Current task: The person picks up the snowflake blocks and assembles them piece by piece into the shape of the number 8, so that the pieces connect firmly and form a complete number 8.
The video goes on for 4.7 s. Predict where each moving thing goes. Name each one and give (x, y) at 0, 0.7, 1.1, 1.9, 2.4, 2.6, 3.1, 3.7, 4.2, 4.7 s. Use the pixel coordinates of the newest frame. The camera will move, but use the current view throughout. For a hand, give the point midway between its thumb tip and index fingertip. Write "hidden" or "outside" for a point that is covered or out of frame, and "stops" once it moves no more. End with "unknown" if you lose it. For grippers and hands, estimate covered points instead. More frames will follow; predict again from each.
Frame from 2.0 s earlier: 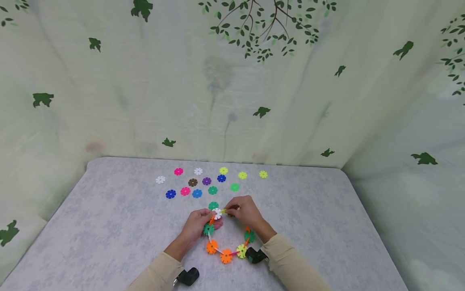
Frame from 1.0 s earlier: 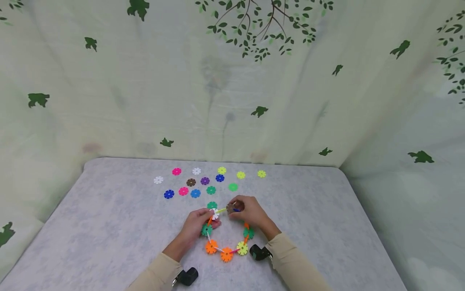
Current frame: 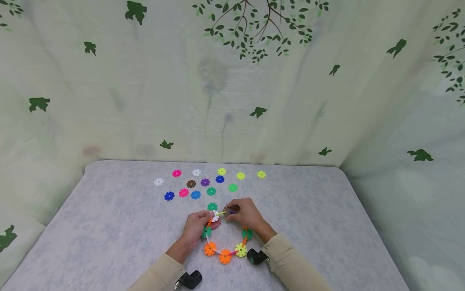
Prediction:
multicolored snowflake block ring: (227, 234) (231, 234) (232, 231) (229, 237) (225, 233) (221, 230) (213, 225) (208, 229) (205, 231) (201, 232)
left hand: (208, 213) (212, 211) (214, 214) (217, 217) (206, 207) (205, 206) (218, 220) (218, 218) (216, 220) (211, 221)
right hand: (219, 213) (227, 213) (232, 212) (226, 210) (229, 210) (231, 211) (228, 218) (224, 221) (223, 220) (208, 205)

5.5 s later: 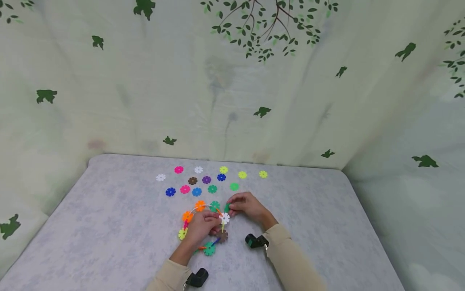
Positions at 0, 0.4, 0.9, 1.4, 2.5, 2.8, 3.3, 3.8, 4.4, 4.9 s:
light green snowflake block: (234, 186) (234, 186) (234, 186) (234, 186) (234, 187) (235, 185) (231, 199) (228, 201) (225, 202) (224, 203)
right hand: (222, 205) (221, 203) (218, 206) (217, 206) (228, 185) (226, 186) (224, 194) (220, 196) (218, 197) (217, 199)

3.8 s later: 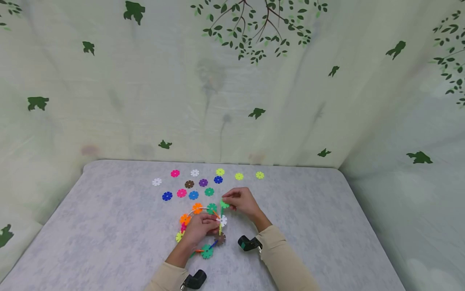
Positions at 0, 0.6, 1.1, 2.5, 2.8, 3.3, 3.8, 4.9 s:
multicolored snowflake block ring: (201, 230) (202, 230) (200, 230) (203, 239) (205, 243) stops
light green snowflake block: (225, 203) (221, 204) (220, 206) (220, 208) (219, 211) stops
yellow snowflake block: (260, 175) (260, 175) (260, 175) (260, 175) (260, 175) (260, 175) (259, 176) (222, 202)
left hand: (212, 220) (212, 219) (211, 220) (209, 211) stops
right hand: (216, 199) (215, 200) (213, 201) (214, 204) (214, 205) (257, 175) (254, 176) (216, 201)

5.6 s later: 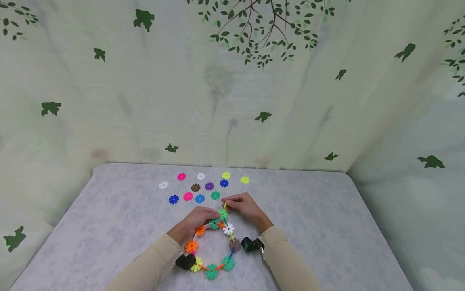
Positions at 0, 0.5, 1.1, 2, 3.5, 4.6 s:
yellow snowflake block: (245, 180) (245, 180) (245, 180) (245, 180) (244, 180) (223, 196)
right hand: (217, 201) (218, 201) (215, 201) (215, 203) (239, 179) (218, 194)

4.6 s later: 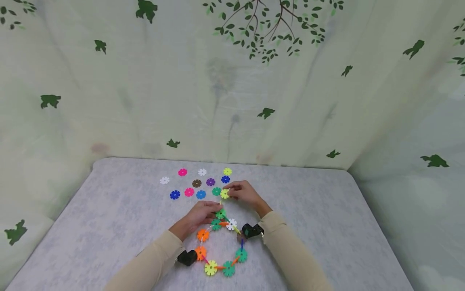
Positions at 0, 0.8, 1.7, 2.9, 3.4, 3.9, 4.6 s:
yellow snowflake block: (225, 193) (221, 198) (221, 197) (218, 199) (217, 198) (218, 199) (218, 204)
dark blue snowflake block: (225, 179) (225, 179) (225, 179) (225, 180) (226, 192) (225, 193) (222, 197)
right hand: (219, 191) (216, 194) (215, 195) (220, 181) (221, 192) (219, 193) (216, 195)

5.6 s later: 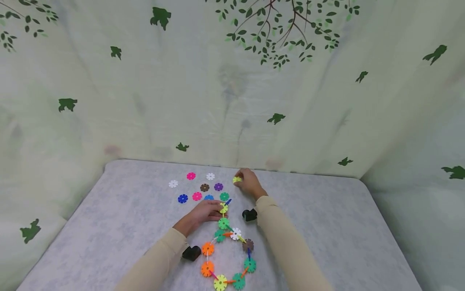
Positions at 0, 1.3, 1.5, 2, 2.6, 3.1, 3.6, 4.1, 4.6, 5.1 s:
teal green snowflake block: (230, 229) (229, 230) (228, 231) (227, 231) (223, 234) stops
light green snowflake block: (224, 223) (222, 225) (222, 226) (220, 227) (216, 231) stops
yellow snowflake block: (224, 216) (221, 218) (220, 219) (218, 219) (214, 224) stops
yellow snowflake block: (224, 209) (220, 211) (219, 212) (217, 212) (212, 217) (211, 216) (211, 216) (211, 216) (211, 219) (210, 220)
dark blue snowflake block: (228, 202) (224, 204) (223, 205) (221, 205) (215, 209) (215, 209) (215, 209) (214, 208) (213, 211) (212, 212)
yellow snowflake block: (237, 179) (228, 198) (226, 199) (225, 198) (219, 202) (219, 203) (218, 202) (217, 202) (218, 204) (216, 206)
right hand: (228, 180) (222, 195) (220, 196) (219, 196) (219, 194) (220, 195) (221, 200) (220, 199) (217, 201) (215, 199)

